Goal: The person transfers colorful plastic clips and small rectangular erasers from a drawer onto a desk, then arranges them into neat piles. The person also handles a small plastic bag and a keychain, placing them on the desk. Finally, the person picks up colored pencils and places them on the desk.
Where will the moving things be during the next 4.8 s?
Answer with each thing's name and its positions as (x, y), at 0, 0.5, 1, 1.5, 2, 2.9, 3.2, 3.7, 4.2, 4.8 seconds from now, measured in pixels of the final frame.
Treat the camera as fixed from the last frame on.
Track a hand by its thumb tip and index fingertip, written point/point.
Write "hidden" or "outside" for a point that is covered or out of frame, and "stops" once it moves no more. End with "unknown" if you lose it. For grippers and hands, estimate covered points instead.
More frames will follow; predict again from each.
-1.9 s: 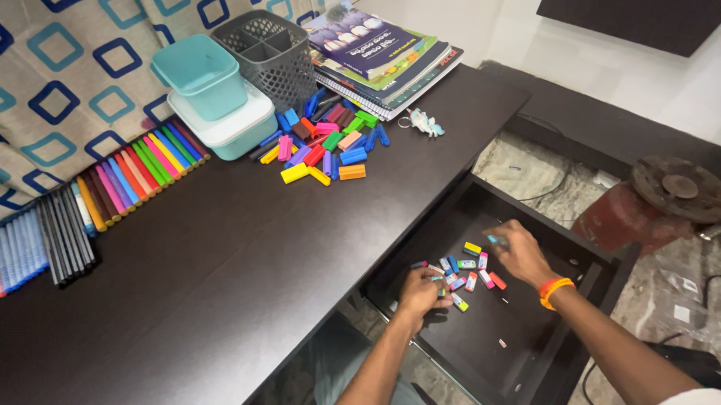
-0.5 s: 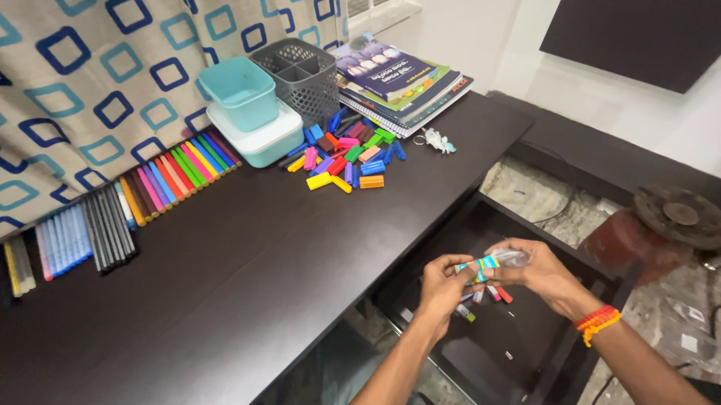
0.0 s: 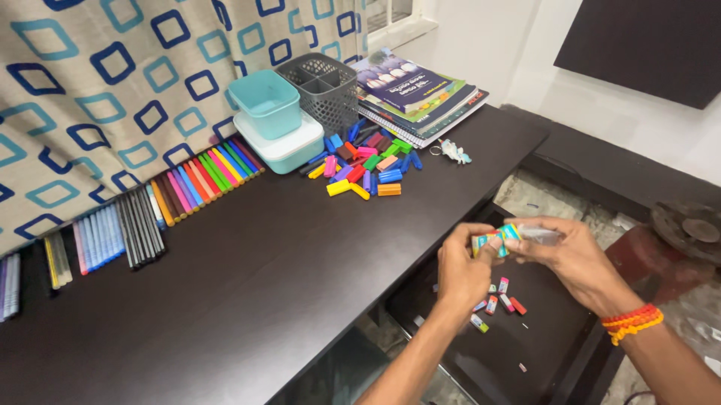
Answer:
teal and red sharpener: (479, 244) (420, 206) (374, 208) (345, 210) (348, 210) (341, 212) stops
teal and yellow sharpener: (493, 243) (432, 202) (385, 204) (363, 207) (362, 206) (353, 208) stops
teal and green sharpener: (509, 233) (443, 195) (388, 197) (368, 203) (371, 203) (363, 207) (366, 206) stops
small clear plastic bag: (539, 234) (467, 199) (412, 193) (385, 206) (397, 209) (394, 213) (399, 208) (446, 148) (447, 164) (438, 172)
left hand: (497, 241)/(491, 231) (430, 204)/(411, 195) (374, 205)/(372, 196) (341, 209)/(331, 201) (349, 218)/(331, 194) (336, 225)/(331, 195) (334, 221)/(324, 202) (337, 223)/(323, 196) (338, 222)/(325, 196) (338, 217)/(331, 202)
right hand: (515, 244)/(509, 227) (439, 217)/(437, 194) (386, 211)/(384, 198) (355, 221)/(372, 195) (369, 218)/(373, 200) (364, 219)/(365, 203) (370, 215)/(374, 201) (429, 156)/(431, 143) (448, 151)/(454, 137) (434, 179)/(434, 168)

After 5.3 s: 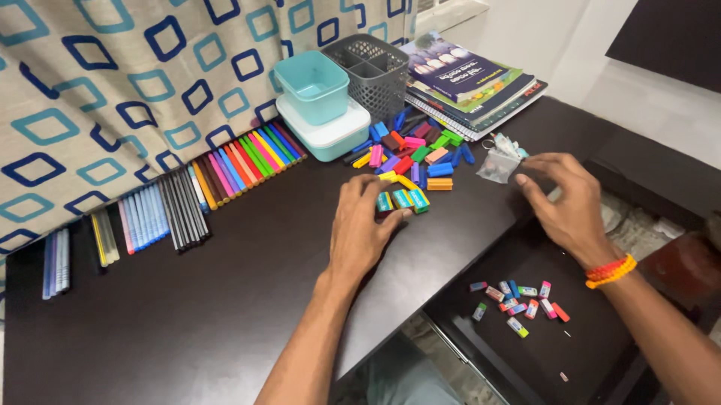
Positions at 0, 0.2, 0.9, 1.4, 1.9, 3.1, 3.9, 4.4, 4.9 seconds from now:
orange eraser: (560, 312) (560, 312) (560, 312) (560, 312) (556, 308) (546, 285) (584, 259) (535, 219) (503, 182)
pink eraser in white sleeve: (548, 308) (548, 308) (548, 308) (548, 308) (545, 304) (530, 281) (560, 246) (515, 213) (484, 185)
left hand: (407, 214)/(389, 184) (413, 202)/(396, 169) (554, 294)/(561, 273) (526, 304)/(528, 296) (535, 337)/(545, 312) (541, 278)/(545, 281) (580, 246)/(590, 259) (521, 214)/(501, 203) (481, 226)/(498, 198)
right hand: (522, 178)/(528, 164) (557, 193)/(562, 179) (603, 267)/(603, 250) (557, 308)/(566, 293) (553, 315)/(554, 298) (558, 298)/(553, 281) (597, 276)/(592, 242) (542, 234)/(535, 208) (503, 192)/(499, 173)

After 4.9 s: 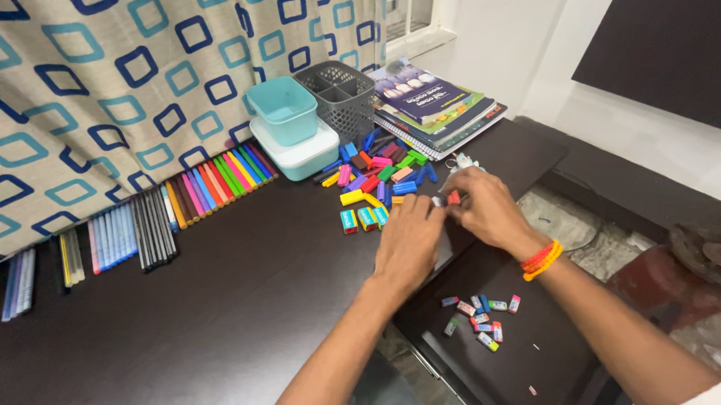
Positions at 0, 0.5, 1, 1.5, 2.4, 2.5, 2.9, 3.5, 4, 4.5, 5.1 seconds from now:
orange eraser: (454, 198) (446, 196) (439, 193) stops
pink eraser in white sleeve: (437, 201) (434, 198) (430, 194) stops
left hand: (426, 240)/(440, 213) (424, 218)/(430, 202) (421, 219)/(425, 198) (423, 220)/(427, 200) (489, 321)/(492, 305) (482, 319)/(484, 308) (479, 326)/(482, 309) (489, 341)/(495, 305) (491, 334)/(498, 303) (495, 315)/(496, 307) (495, 299)/(494, 288)
right hand: (449, 207)/(445, 190) (442, 211)/(442, 200) (441, 207)/(443, 197) (443, 206)/(442, 196) (507, 282)/(507, 274) (510, 289)/(509, 282) (513, 302)/(514, 294) (502, 316)/(500, 295) (505, 309)/(506, 298) (503, 310)/(501, 292) (508, 305)/(503, 294)

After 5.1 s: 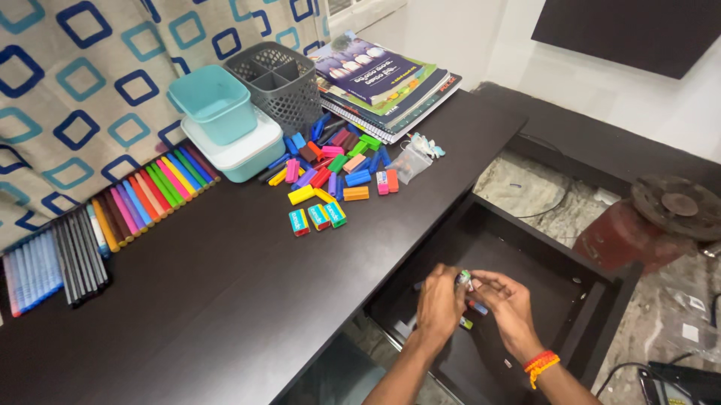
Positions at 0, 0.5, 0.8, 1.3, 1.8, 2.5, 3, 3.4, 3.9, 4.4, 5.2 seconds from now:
green eraser in white sleeve: (464, 277) (464, 269) (470, 260) (474, 243) (430, 213) hidden hidden hidden hidden hidden (375, 202)
pink eraser in printed sleeve: (471, 283) (473, 270) (481, 262) (488, 246) (443, 210) (402, 202) (393, 205) (388, 206) stops
left hand: (462, 282)/(461, 271) (465, 277)/(459, 263) (468, 268)/(464, 260) (471, 249)/(467, 245) (419, 212)/(421, 207) (371, 224)/(370, 206) (372, 238)/(368, 214) (371, 230)/(361, 212) (372, 241)/(367, 209) (395, 221)/(390, 216) (466, 291)/(465, 282)
right hand: (477, 285)/(473, 274) (483, 282)/(480, 270) (484, 275)/(481, 258) (491, 264)/(486, 243) (442, 223)/(440, 202) (401, 200)/(409, 191) (398, 213)/(400, 201) (388, 218)/(393, 204) (388, 221)/(389, 209) (414, 219)/(411, 205) (477, 278)/(469, 266)

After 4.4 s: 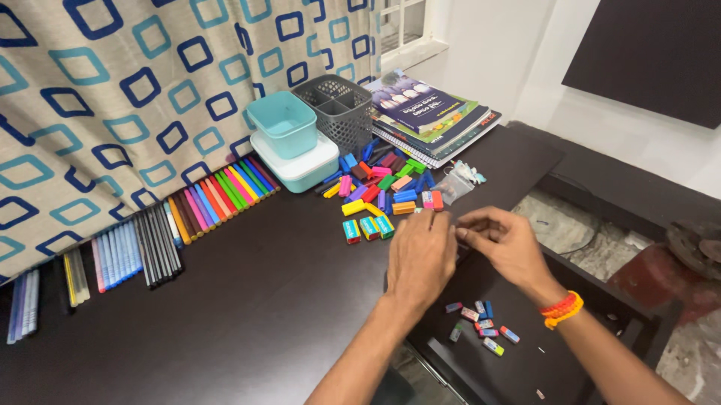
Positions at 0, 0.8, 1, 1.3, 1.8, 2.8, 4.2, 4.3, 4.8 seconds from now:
lime-yellow eraser: (493, 347) (493, 347) (493, 347) (493, 347) (494, 339) (495, 324) (517, 248) (510, 238) (435, 193)
orange eraser in blue sleeve: (509, 334) (509, 334) (509, 334) (511, 333) (513, 331) (506, 326) (529, 247) (521, 238) (446, 190)
left hand: (452, 231)/(448, 226) (507, 306)/(506, 298) (497, 326)/(496, 313) (488, 340)/(499, 324) (490, 351)/(499, 339) (501, 331)/(490, 317) (519, 262)/(509, 242) (512, 252)/(503, 234) (436, 209)/(429, 195)
right hand: (464, 233)/(460, 222) (513, 298)/(505, 287) (510, 312)/(507, 303) (509, 327)/(510, 317) (511, 336)/(506, 322) (510, 327)/(503, 314) (540, 262)/(539, 243) (530, 253)/(527, 234) (462, 204)/(462, 192)

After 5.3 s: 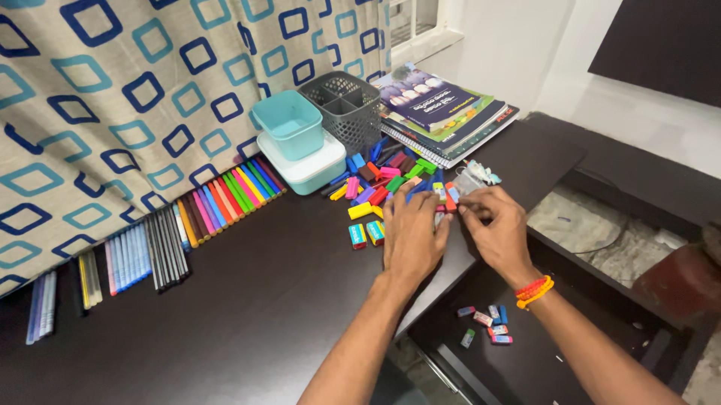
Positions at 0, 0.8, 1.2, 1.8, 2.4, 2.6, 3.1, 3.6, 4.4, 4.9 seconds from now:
pink eraser in blue sleeve: (501, 339) (501, 339) (501, 339) (501, 339) (501, 341) (501, 342) (501, 343) (502, 345) (494, 335) (504, 324)
left hand: (448, 220)/(437, 196) (451, 222)/(438, 193) (480, 242)/(472, 212) (522, 306)/(527, 280) (500, 336)/(502, 324) (497, 347)/(496, 334) (490, 350)/(492, 338) (490, 345)/(489, 335) (495, 356)/(489, 327) (500, 344)/(499, 314)
right hand: (464, 208)/(463, 199) (465, 214)/(462, 200) (497, 229)/(493, 217) (529, 277)/(519, 269) (510, 323)/(499, 309) (508, 339)/(494, 321) (505, 354)/(495, 329) (500, 353)/(502, 332) (498, 339)/(498, 334) (510, 331)/(505, 314)

